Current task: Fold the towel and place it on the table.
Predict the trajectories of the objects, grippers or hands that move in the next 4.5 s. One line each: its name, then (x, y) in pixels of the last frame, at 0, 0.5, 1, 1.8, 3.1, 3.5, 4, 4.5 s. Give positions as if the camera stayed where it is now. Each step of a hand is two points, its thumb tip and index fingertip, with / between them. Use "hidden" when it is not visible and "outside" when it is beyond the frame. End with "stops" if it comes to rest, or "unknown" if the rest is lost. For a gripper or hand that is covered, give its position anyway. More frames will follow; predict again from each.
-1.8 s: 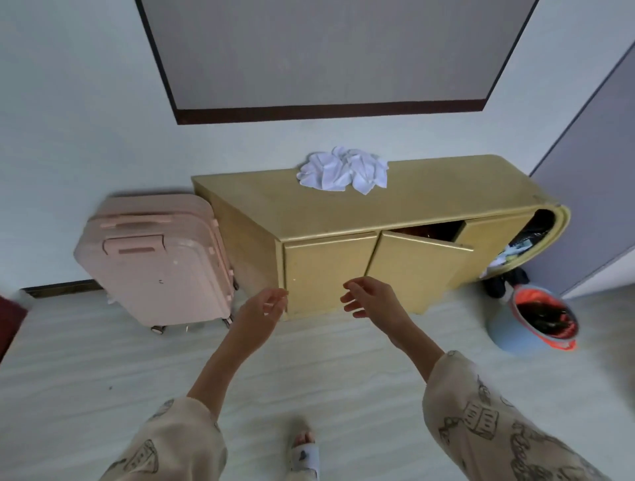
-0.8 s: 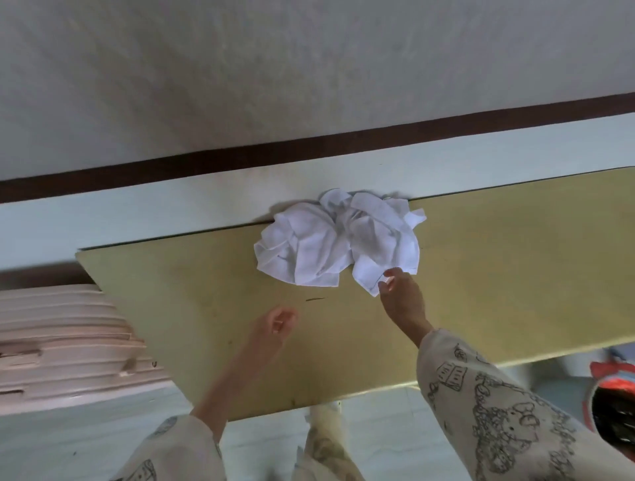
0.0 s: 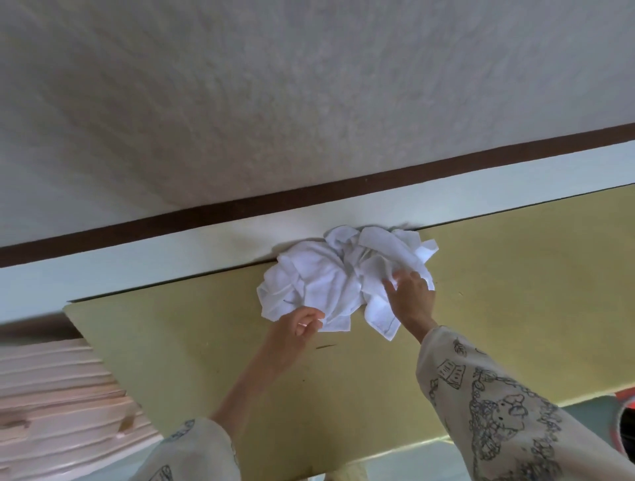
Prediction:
small white towel: (393, 257) (402, 270) (355, 318) (254, 310) (307, 382) stops
left hand: (319, 317)/(327, 315) (379, 294)/(361, 247) (298, 265)/(313, 273) (162, 300)/(165, 301) (244, 361)/(243, 365) (246, 360)/(242, 363) (247, 360)/(242, 362) (250, 390)/(244, 372)
right hand: (387, 278)/(396, 278) (404, 251)/(396, 255) (353, 246)/(359, 261) (344, 284)/(344, 303) (355, 332)/(361, 332) (354, 333)/(359, 332) (355, 334)/(360, 332) (358, 349)/(360, 338)

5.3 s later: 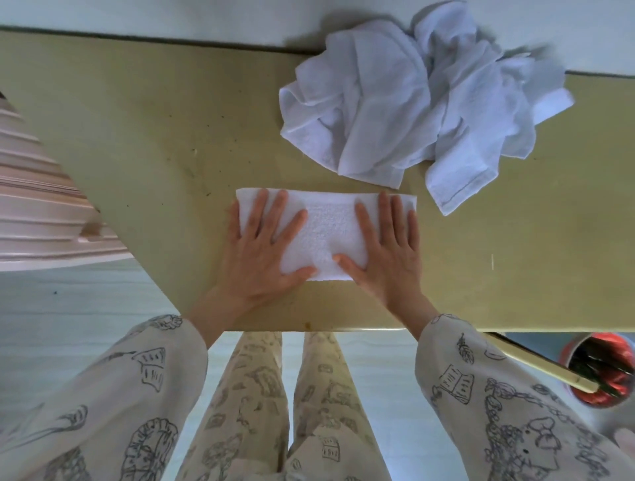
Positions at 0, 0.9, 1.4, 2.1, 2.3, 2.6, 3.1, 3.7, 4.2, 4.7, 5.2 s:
small white towel: (326, 235) (330, 235) (332, 235) (343, 236) (366, 238) (371, 233) (376, 234) stops
left hand: (314, 264)/(298, 209) (236, 231)/(221, 225) (251, 228)/(244, 236) (280, 223)/(279, 218) (350, 225)/(341, 216) (403, 234)/(394, 221) (386, 235)/(393, 227) (367, 261)/(374, 245) (343, 276)/(352, 244) (348, 258)/(362, 228) (360, 226)/(345, 189)
right hand: (337, 247)/(362, 202) (329, 235)/(335, 202) (314, 243)/(322, 205) (367, 227)/(361, 214) (423, 242)/(412, 237) (426, 247)/(413, 247) (412, 245)/(407, 241) (419, 233)/(420, 226) (389, 238)/(395, 205) stops

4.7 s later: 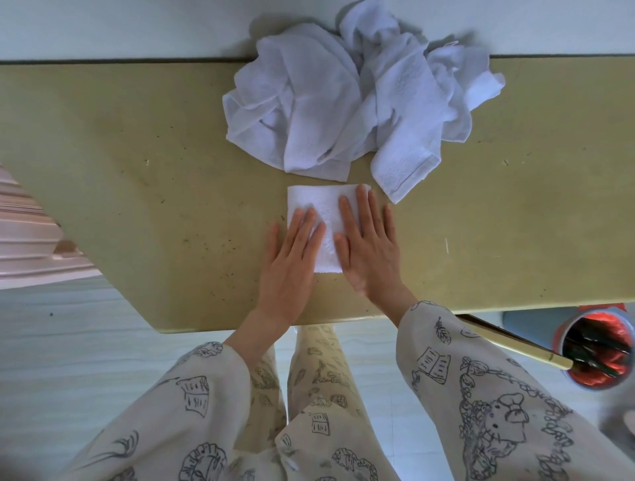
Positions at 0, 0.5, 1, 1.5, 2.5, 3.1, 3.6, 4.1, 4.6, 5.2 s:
small white towel: (328, 227) (327, 229) (328, 230) (323, 229) (323, 229) (331, 254) (303, 278) outside outside hidden
left hand: (301, 252)/(315, 222) (305, 220)/(292, 186) (315, 219)/(300, 211) (317, 213)/(293, 213) (315, 240)/(307, 206) (328, 222)/(307, 212) (292, 266)/(303, 244) outside outside outside
right hand: (340, 229)/(347, 197) (338, 230)/(346, 195) (339, 229)/(346, 196) (338, 229)/(344, 197) (337, 231)/(343, 199) (355, 229)/(364, 217) (312, 261)/(311, 248) outside outside unknown

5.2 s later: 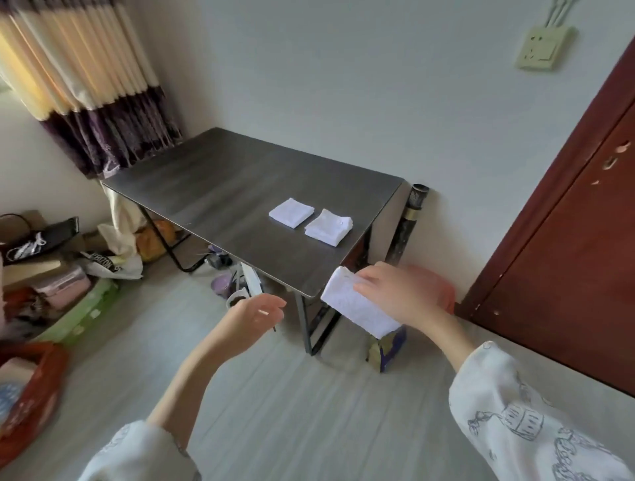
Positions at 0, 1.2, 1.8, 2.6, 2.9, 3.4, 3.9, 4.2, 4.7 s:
small white towel: (359, 301) (290, 164) (293, 206) (293, 214) (290, 209) (290, 209) hidden hidden hidden
left hand: (276, 315)/(287, 308) (282, 145)/(286, 156) (285, 195)/(287, 197) (282, 203)/(282, 203) (284, 190)/(288, 190) (343, 257)/(351, 259) outside unknown
right hand: (355, 280)/(351, 280) (308, 164)/(303, 171) (309, 205)/(311, 207) (306, 213)/(311, 217) (309, 201)/(310, 205) (369, 287)/(363, 284) outside unknown

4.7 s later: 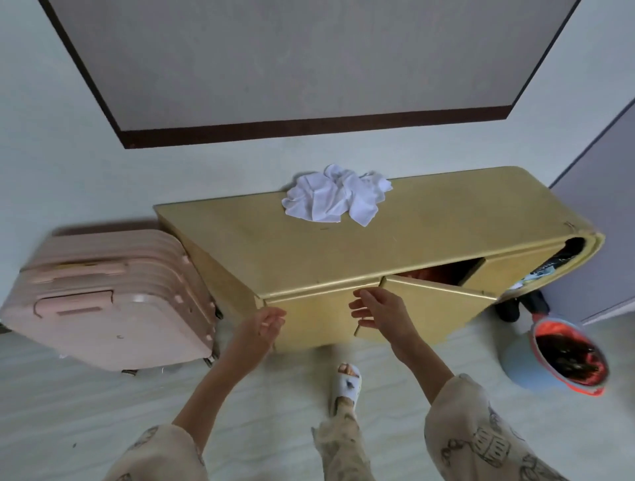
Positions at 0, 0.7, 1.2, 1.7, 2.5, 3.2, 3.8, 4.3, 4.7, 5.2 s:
small white towel: (362, 201) (362, 201) (364, 194) (362, 149) (310, 183) (318, 257) (317, 267) stops
left hand: (280, 320)/(287, 316) (350, 186)/(354, 185) (349, 191)/(354, 185) (347, 120)/(346, 123) (267, 168)/(270, 169) (275, 249)/(278, 253) (273, 256)/(272, 262) (272, 255)/(272, 259) (272, 256)/(270, 253) (309, 250)/(305, 251)
right hand: (362, 294)/(351, 295) (386, 196)/(381, 194) (376, 198)/(375, 197) (387, 157)/(393, 166) (363, 169)/(360, 175) (355, 241)/(356, 246) (349, 244)/(353, 248) (348, 244)/(353, 248) (350, 244)/(347, 239) (326, 250)/(326, 250)

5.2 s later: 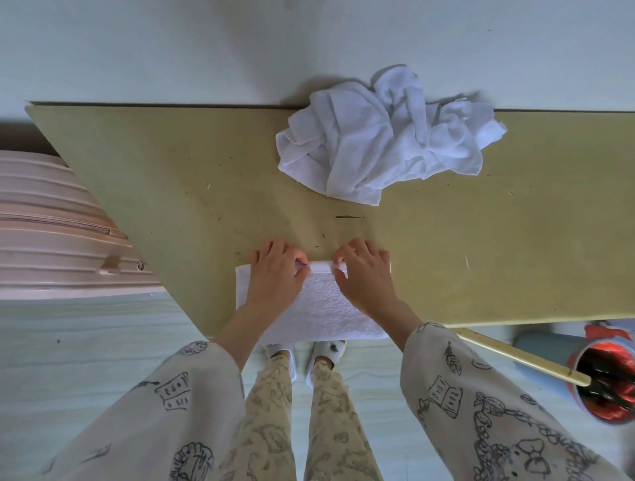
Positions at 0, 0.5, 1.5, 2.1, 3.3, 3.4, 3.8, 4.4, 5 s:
small white towel: (315, 301) (315, 301) (316, 261) (319, 263) (357, 261) (358, 259) (355, 258) (360, 259) (355, 258)
left hand: (307, 263)/(302, 258) (299, 257)/(300, 258) (303, 258)/(303, 228) (242, 260)/(221, 265) (349, 246)/(339, 229) (368, 252)/(361, 235) (380, 253)/(380, 238) (343, 269)/(354, 254) (343, 271)/(344, 242)
right hand: (338, 266)/(338, 263) (341, 251)/(339, 251) (328, 260)/(335, 227) (301, 262)/(304, 234) (397, 266)/(386, 260) (403, 271)/(391, 267) (398, 271)/(387, 269) (396, 266)/(389, 264) (369, 258)/(373, 233)

